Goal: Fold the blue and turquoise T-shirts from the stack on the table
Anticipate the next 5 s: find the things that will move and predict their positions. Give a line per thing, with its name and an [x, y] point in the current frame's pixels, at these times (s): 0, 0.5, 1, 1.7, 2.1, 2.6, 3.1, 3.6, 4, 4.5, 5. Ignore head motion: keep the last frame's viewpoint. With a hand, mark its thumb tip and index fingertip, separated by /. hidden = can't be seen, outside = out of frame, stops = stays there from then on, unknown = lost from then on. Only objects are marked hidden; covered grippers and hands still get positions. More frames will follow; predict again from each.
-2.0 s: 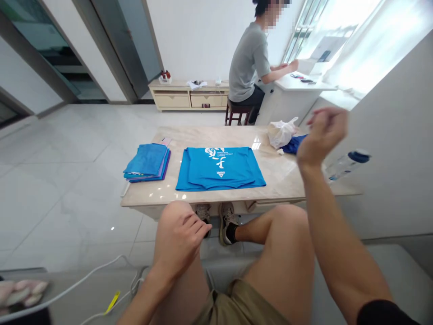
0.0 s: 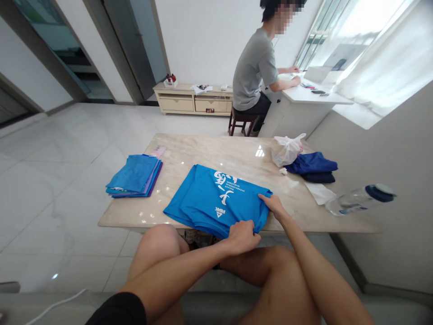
turquoise T-shirt with white characters: [216, 202] [206, 197] [201, 196] [206, 199] [205, 196] [204, 197] [204, 198] [199, 199] [200, 201] [203, 201] [199, 207]
left hand: [256, 235]/[254, 233] [218, 216]/[216, 217] [188, 203]/[186, 205] [184, 207]/[180, 204] [174, 206]/[179, 203] [176, 203]/[174, 207] [174, 200]/[172, 205] [169, 203]/[165, 212] [168, 210]/[164, 211] [176, 203]/[174, 204] [173, 204]/[172, 206]
right hand: [259, 193]/[265, 199] [243, 171]/[244, 178] [211, 167]/[210, 168] [199, 170]/[202, 167] [202, 166]/[205, 166] [209, 164]/[214, 168] [225, 173]/[227, 174] [207, 188]/[211, 182] [202, 228]/[202, 211] [216, 246]/[214, 234] [218, 239]/[221, 244]

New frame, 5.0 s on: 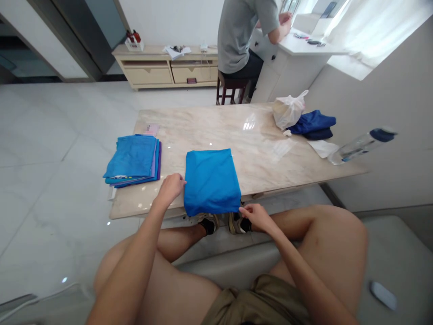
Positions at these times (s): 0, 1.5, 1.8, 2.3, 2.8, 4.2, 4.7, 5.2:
turquoise T-shirt with white characters: [212, 181] [213, 153] [213, 160] [215, 181] [216, 181] [229, 169] [277, 158] [290, 163]
left hand: [185, 183]/[184, 185] [183, 147]/[177, 150] [175, 149]/[169, 155] [182, 160]/[177, 165] [190, 163]/[192, 158] [194, 178]/[189, 176] [241, 163]/[231, 159] [227, 196]/[217, 190]
right hand: [239, 205]/[241, 209] [245, 140]/[246, 143] [255, 137]/[255, 142] [244, 153]/[246, 158] [235, 159]/[230, 156] [247, 160]/[250, 161] [299, 164]/[301, 164] [320, 169]/[319, 169]

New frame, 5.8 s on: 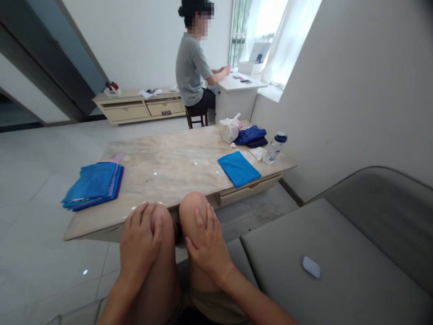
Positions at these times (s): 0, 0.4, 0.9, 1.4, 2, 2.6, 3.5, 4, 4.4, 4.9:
left hand: [158, 217]/[156, 203] [147, 225]/[143, 207] [139, 230]/[136, 212] [149, 228]/[146, 206] [159, 224]/[159, 206] [155, 223]/[153, 207] unknown
right hand: [190, 240]/[194, 211] [188, 235]/[191, 211] [181, 239]/[184, 212] [186, 224]/[187, 200] [186, 224]/[188, 199] [189, 221]/[193, 198] [234, 165]/[236, 158] [234, 159]/[234, 155] [197, 236]/[208, 209] [199, 234]/[203, 209]

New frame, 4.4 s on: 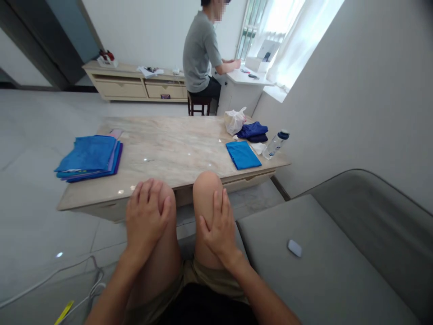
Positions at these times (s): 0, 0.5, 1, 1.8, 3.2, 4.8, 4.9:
left hand: [168, 197]/[163, 179] [159, 216]/[146, 194] [155, 217]/[142, 194] [151, 218]/[136, 195] unknown
right hand: [204, 211]/[217, 187] [206, 209]/[214, 186] [206, 209]/[214, 185] [216, 206]/[225, 183] unknown

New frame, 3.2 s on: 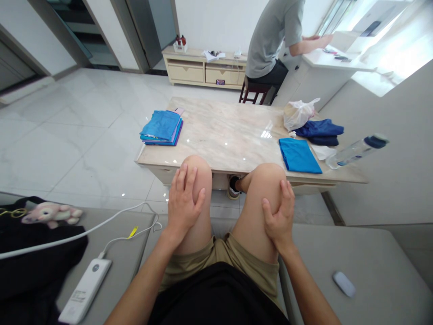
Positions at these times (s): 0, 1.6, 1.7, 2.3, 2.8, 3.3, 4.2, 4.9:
blue Yantai Marathon T-shirt: [161, 125] [160, 128] [159, 126] [180, 104] [205, 115] [215, 136] [221, 147] [226, 142]

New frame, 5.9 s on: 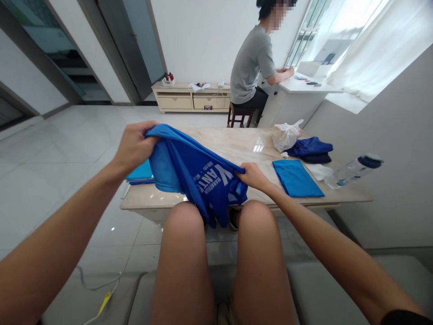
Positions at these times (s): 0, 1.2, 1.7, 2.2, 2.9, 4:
blue Yantai Marathon T-shirt: [200, 176] [215, 180] [210, 167] [219, 170] [223, 174] [222, 186]
left hand: [165, 134]/[168, 137] [228, 165]/[226, 160] [215, 140]/[212, 145] unknown
right hand: [236, 171]/[241, 177] [215, 152]/[224, 157] [215, 195]/[211, 186] [270, 132]/[266, 139] [255, 138]/[261, 149] [237, 175]/[239, 167]

